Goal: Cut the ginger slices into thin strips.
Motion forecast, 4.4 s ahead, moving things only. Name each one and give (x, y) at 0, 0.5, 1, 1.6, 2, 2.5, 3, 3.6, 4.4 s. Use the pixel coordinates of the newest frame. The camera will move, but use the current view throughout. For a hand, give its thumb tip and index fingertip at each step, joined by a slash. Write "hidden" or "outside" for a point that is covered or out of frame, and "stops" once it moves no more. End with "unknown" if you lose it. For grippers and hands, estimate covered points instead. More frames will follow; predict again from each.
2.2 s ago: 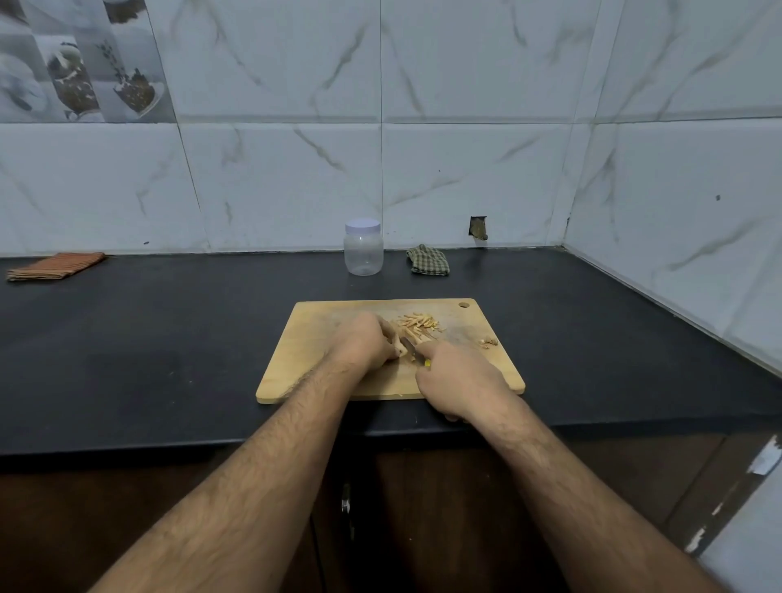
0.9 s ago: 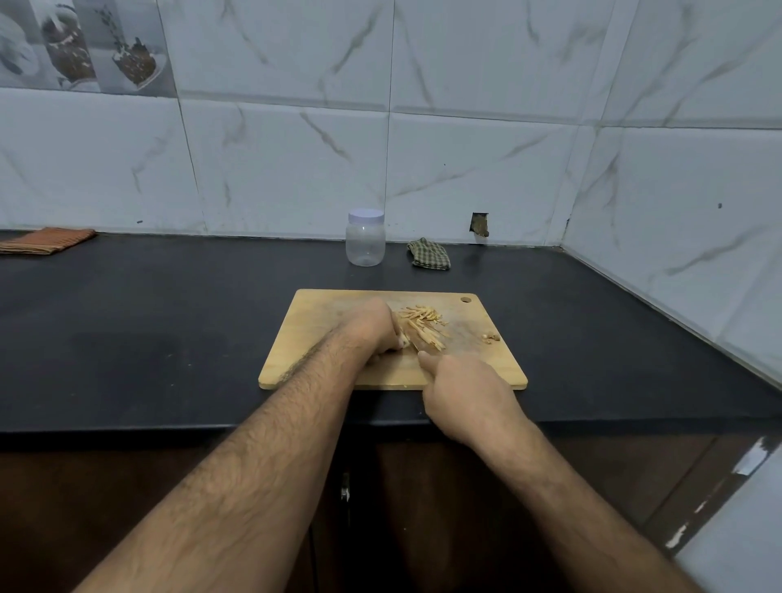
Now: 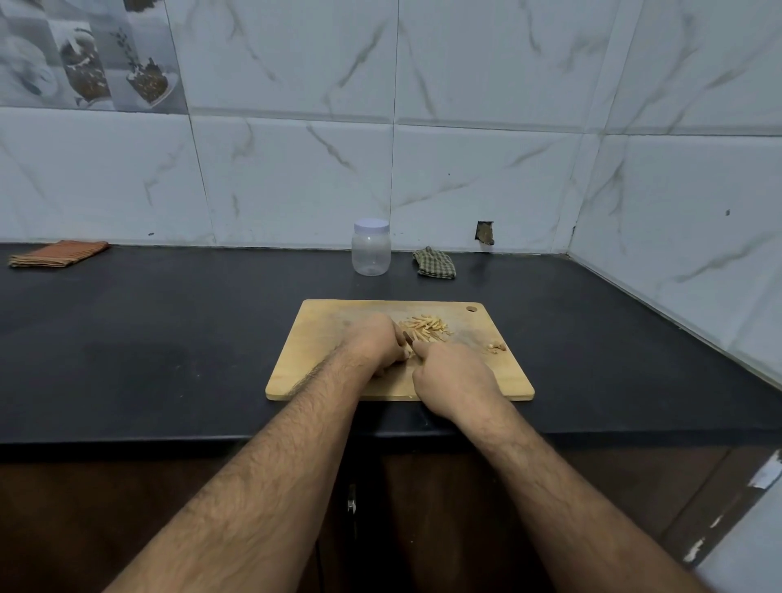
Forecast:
right hand: (429, 363)/(411, 339) (436, 377)/(409, 351) (443, 373)/(420, 347) (429, 364)/(414, 336) (433, 365)/(416, 339) (432, 372)/(419, 345) (435, 370)/(415, 344) (424, 360)/(409, 339) (438, 384)/(413, 345)

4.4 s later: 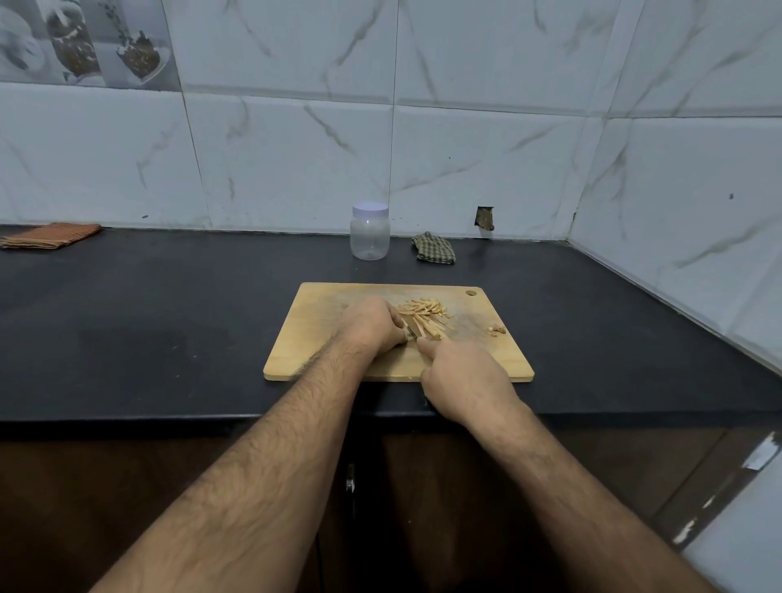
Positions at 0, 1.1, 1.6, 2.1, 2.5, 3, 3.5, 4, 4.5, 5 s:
right hand: (438, 365)/(413, 326) (422, 344)/(406, 323) (425, 349)/(407, 332) (435, 363)/(410, 331) (442, 367)/(416, 336) (437, 346)/(418, 316) (428, 347)/(412, 326) (429, 343)/(414, 322) (430, 359)/(412, 331) (432, 348)/(414, 318)

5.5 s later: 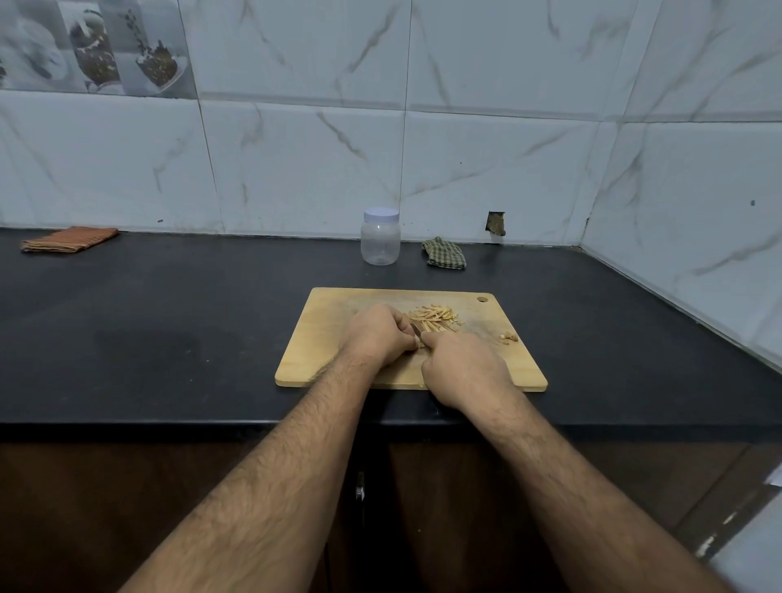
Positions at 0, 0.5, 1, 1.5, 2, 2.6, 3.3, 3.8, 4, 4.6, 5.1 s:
small knife with yellow handle: (420, 337) (426, 337) (420, 339) (428, 350) (433, 345) (422, 341) (433, 349) (425, 345) stops
right hand: (437, 356)/(418, 329) (443, 352)/(423, 322) (437, 356)/(418, 330) (452, 381)/(424, 340) (451, 366)/(428, 331) (440, 360)/(416, 329) (457, 374)/(433, 335) (446, 367)/(420, 334) (445, 367)/(421, 331) (442, 363)/(425, 332) (449, 377)/(424, 337)

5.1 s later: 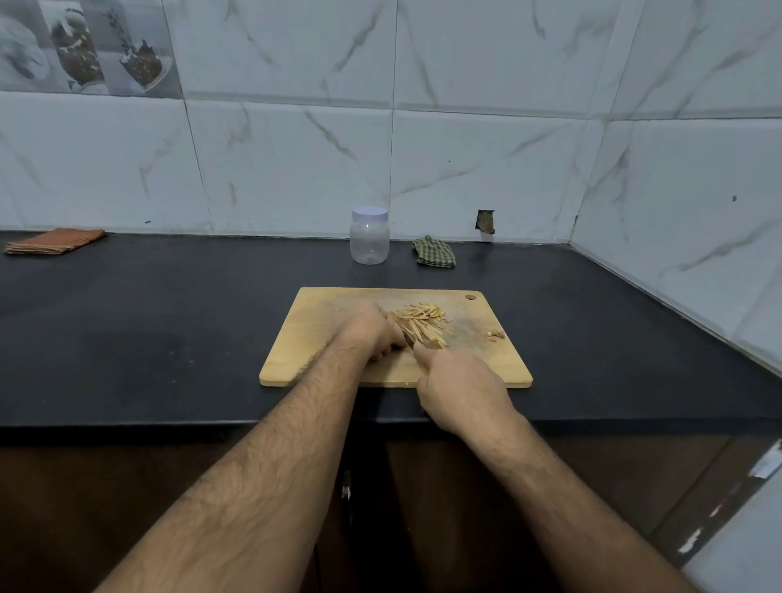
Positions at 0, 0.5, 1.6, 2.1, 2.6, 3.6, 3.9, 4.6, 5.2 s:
small knife with yellow handle: (412, 345) (422, 347) (422, 331) (413, 326) (412, 331) (430, 340) (420, 341) (412, 345) (415, 356)
ginger slices: hidden hidden (371, 323) (369, 323) (364, 322) (405, 344) (407, 350) stops
left hand: (406, 342)/(400, 338) (397, 342)/(399, 341) (361, 315)/(366, 297) (370, 326)/(363, 299) (360, 327)/(358, 301) (403, 330)/(401, 326) (405, 349)/(404, 333) (408, 357)/(405, 343) (410, 355)/(404, 342)
right hand: (434, 374)/(410, 335) (439, 369)/(419, 336) (444, 347)/(416, 325) (438, 341)/(413, 315) (423, 342)/(409, 324) (449, 354)/(430, 329) (443, 359)/(416, 332) (431, 366)/(408, 339) (439, 395)/(410, 358)

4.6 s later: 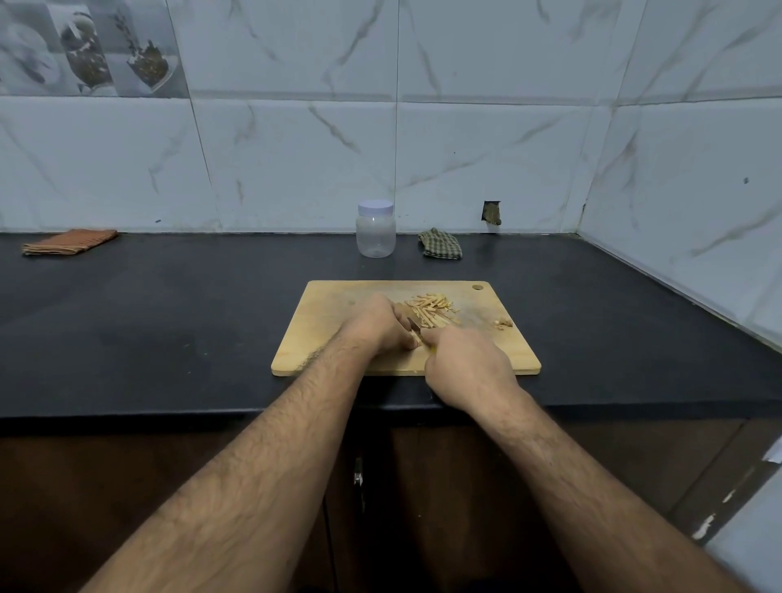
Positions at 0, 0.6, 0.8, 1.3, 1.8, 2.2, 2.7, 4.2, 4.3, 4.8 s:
small knife with yellow handle: (420, 334) (423, 344) (427, 350) (422, 340) (420, 340) (428, 352) (426, 339) (424, 341) (424, 341) (427, 351)
right hand: (439, 354)/(416, 329) (448, 382)/(419, 347) (449, 391)/(425, 355) (438, 360)/(417, 325) (435, 359)/(414, 325) (454, 386)/(428, 350) (443, 361)/(419, 322) (438, 358)/(418, 324) (436, 361)/(416, 327) (448, 388)/(421, 355)

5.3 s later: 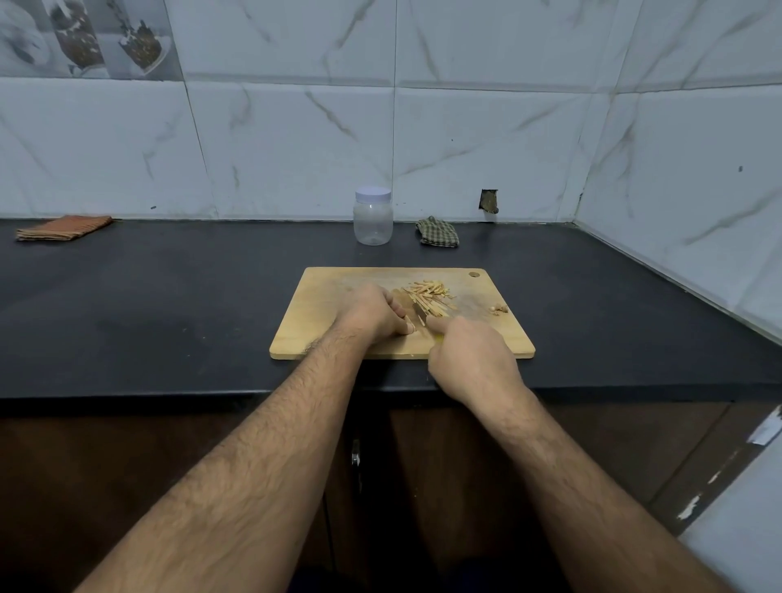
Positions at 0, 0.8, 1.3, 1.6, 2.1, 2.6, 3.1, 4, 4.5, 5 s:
ginger slice: hidden hidden hidden hidden hidden hidden (370, 300) (403, 319) stops
left hand: (415, 331)/(407, 320) (413, 330)/(409, 319) (416, 331)/(409, 320) (414, 333)/(408, 322) (408, 334)/(405, 320) (399, 324)/(398, 320) (363, 298)/(367, 300) (395, 318)/(397, 317) (402, 319)/(394, 316) (401, 320)/(394, 315)
right hand: (446, 346)/(425, 310) (431, 348)/(413, 314) (442, 359)/(418, 322) (444, 369)/(420, 335) (447, 352)/(427, 316) (438, 354)/(417, 319) (454, 347)/(437, 342) (440, 346)/(425, 310) (438, 346)/(418, 311) (433, 348)/(409, 314)

